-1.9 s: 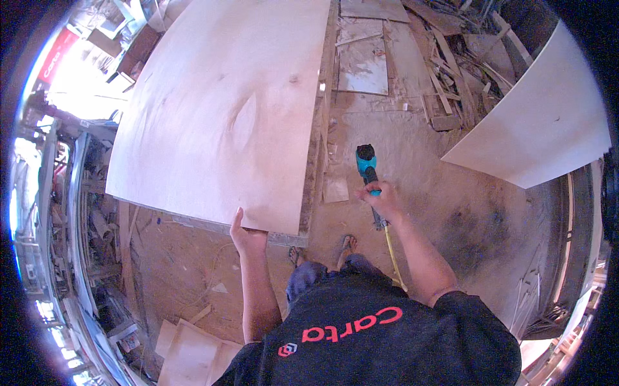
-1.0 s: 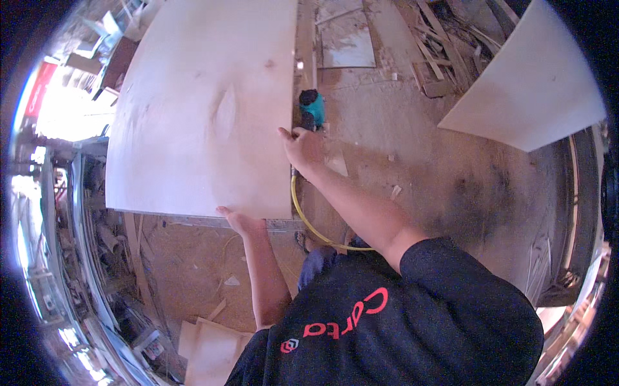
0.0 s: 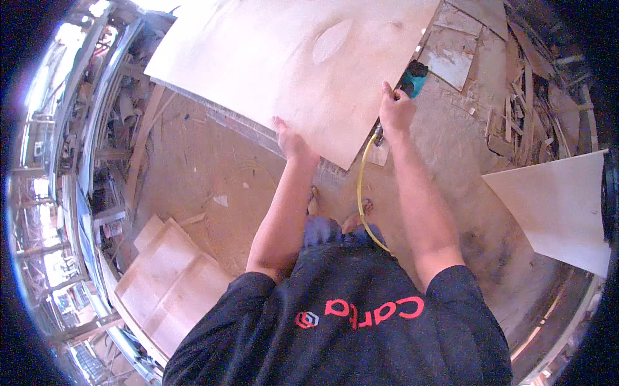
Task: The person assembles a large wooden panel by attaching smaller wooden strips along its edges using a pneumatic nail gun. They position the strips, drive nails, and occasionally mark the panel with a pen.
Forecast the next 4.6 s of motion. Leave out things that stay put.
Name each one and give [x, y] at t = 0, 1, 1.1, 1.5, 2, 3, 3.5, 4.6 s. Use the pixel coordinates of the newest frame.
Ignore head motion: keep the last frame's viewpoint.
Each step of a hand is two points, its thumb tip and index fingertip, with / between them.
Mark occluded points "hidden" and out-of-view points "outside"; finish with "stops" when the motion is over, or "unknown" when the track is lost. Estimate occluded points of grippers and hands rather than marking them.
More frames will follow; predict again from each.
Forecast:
teal pneumatic nail gun with yellow hose: [411, 82] [411, 90] [412, 87] [412, 84] [412, 85] [411, 87] [412, 89] [411, 98]
left hand: [278, 118]/[294, 106] [285, 134]/[301, 121] [286, 133]/[301, 120] [285, 131]/[300, 117] [285, 133]/[298, 119] [288, 131]/[302, 129] [289, 131]/[300, 125] [298, 136]/[305, 133]
right hand: [384, 84]/[386, 104] [392, 89]/[389, 99] [392, 88]/[388, 96] [394, 86]/[393, 96] [392, 86]/[393, 98] [390, 86]/[391, 99] [392, 86]/[391, 92] [395, 94]/[395, 100]

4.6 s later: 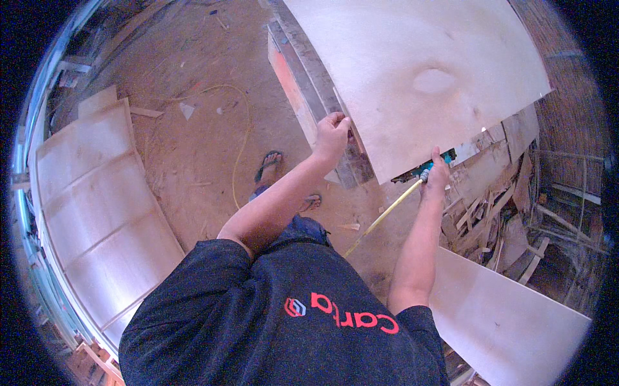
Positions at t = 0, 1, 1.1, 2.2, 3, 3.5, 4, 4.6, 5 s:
large plywood sheet: [424, 63] [425, 73] [424, 72] [424, 75] [428, 77] [427, 77] [421, 75] [417, 77] [419, 82]

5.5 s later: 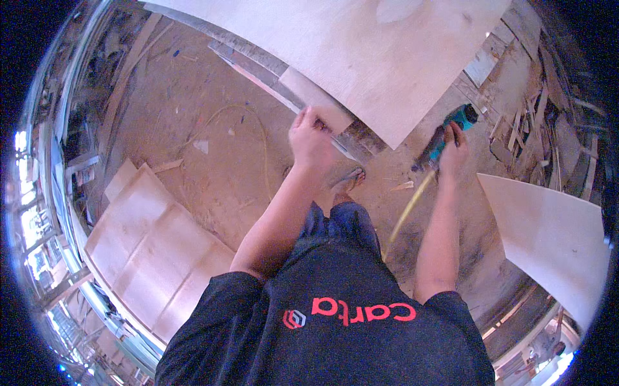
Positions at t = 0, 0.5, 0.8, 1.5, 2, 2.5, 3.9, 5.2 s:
teal pneumatic nail gun with yellow hose: [452, 131] [512, 218] [500, 199] [461, 142] [469, 129] [466, 127] [391, 278] [370, 10]
short wooden block: [315, 99] [302, 49] [307, 41] [290, 38] [290, 35] [285, 40] [197, 217] [193, 192]
left hand: [311, 110]/[316, 106] [304, 71]/[282, 46] [313, 67]/[289, 51] [311, 67]/[283, 53] [311, 65]/[285, 37] [309, 69]/[282, 42] [201, 219]/[201, 219] [190, 191]/[198, 198]
right hand: [452, 125]/[453, 124] [509, 221]/[525, 216] [501, 203]/[515, 190] [444, 135]/[470, 143] [453, 126]/[476, 126] [452, 124]/[474, 130] [387, 277]/[392, 279] [367, 28]/[388, 11]

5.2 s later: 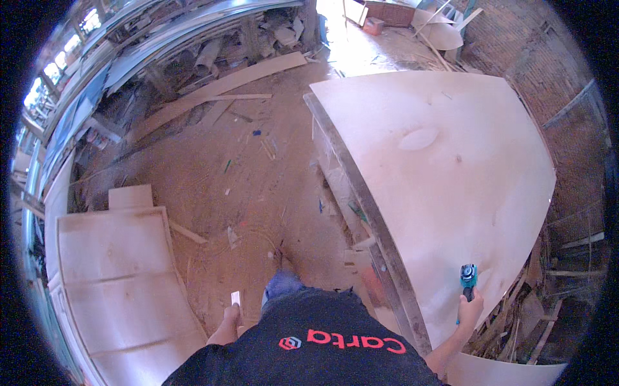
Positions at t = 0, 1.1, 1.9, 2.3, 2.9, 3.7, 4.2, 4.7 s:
teal pneumatic nail gun with yellow hose: [468, 286] [375, 92] [362, 79] [382, 58] [416, 36] [485, 54] [502, 82] [508, 87]
short wooden block: [236, 302] hidden [232, 68] [273, 72] [355, 43] [400, 46] [474, 59] [502, 81]
left hand: [236, 302]/[236, 308] [200, 199]/[204, 205] [232, 70]/[229, 71] [269, 72]/[269, 75] [352, 44]/[351, 46] [400, 48]/[397, 49] [471, 61]/[468, 60] [499, 83]/[497, 83]
right hand: [462, 299]/[474, 289] [375, 118]/[393, 116] [355, 105]/[373, 108] [372, 80]/[385, 85] [409, 50]/[417, 55] [479, 64]/[485, 68] [495, 90]/[500, 94] [501, 97]/[507, 99]

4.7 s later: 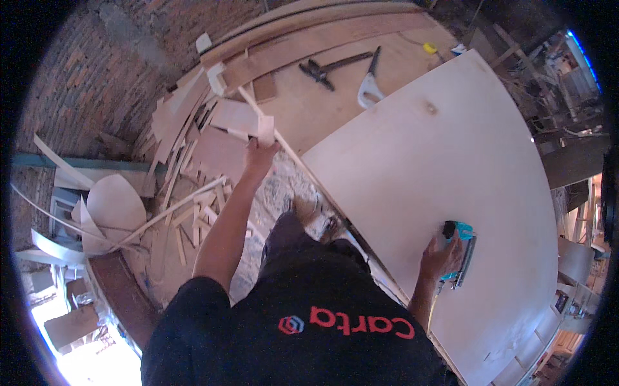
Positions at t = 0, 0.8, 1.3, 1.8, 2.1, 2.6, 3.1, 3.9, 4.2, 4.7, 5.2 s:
teal pneumatic nail gun with yellow hose: [457, 249] [455, 231] stops
large plywood sheet: [464, 222] [464, 222] [464, 222] [479, 209] [481, 204] [481, 206] [477, 216] [479, 219] [481, 227] stops
short wooden block: [266, 132] [319, 185] [334, 198] [338, 203] [337, 199] [332, 193] [298, 132] [297, 137] stops
left hand: [277, 146]/[267, 143] [313, 182]/[321, 186] [321, 177]/[342, 179] [315, 170]/[333, 168] [317, 169]/[330, 169] [307, 158]/[320, 164] [303, 117]/[289, 114] [345, 142]/[348, 151] [356, 164]/[359, 158] [365, 176]/[370, 170] [365, 174]/[370, 170]
right hand: [436, 237]/[453, 231] [372, 177]/[372, 169] [380, 192]/[381, 184] [322, 182]/[318, 152] [323, 182]/[315, 150] [320, 180]/[317, 145] [316, 175]/[323, 152] [317, 172]/[320, 150] [318, 176]/[323, 155] stops

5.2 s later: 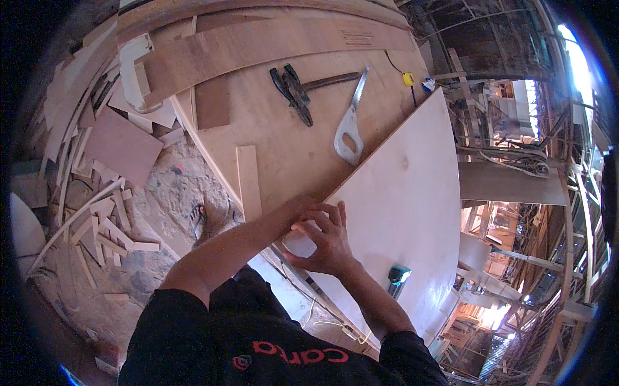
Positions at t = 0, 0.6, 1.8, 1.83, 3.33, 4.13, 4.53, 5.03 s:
large plywood sheet: [404, 256] [393, 256] [387, 304] [385, 308] [415, 319] [417, 314] [413, 301] [414, 313]
long wooden strip: [294, 262] [294, 262] [309, 267] [306, 262] [358, 331] [357, 328] [329, 272] hidden
left hand: [317, 224]/[320, 217] [308, 219]/[311, 211] [325, 299]/[333, 283] [327, 302]/[336, 286] [331, 256]/[324, 250] [307, 232]/[307, 233] [302, 201]/[308, 209] [306, 228]/[305, 225]
right hand: [292, 250]/[298, 229] [297, 245]/[301, 223] [292, 244]/[299, 217] [289, 244]/[296, 216] [358, 315]/[370, 312] [352, 314]/[367, 310] [331, 328]/[344, 328] [349, 341]/[351, 341]

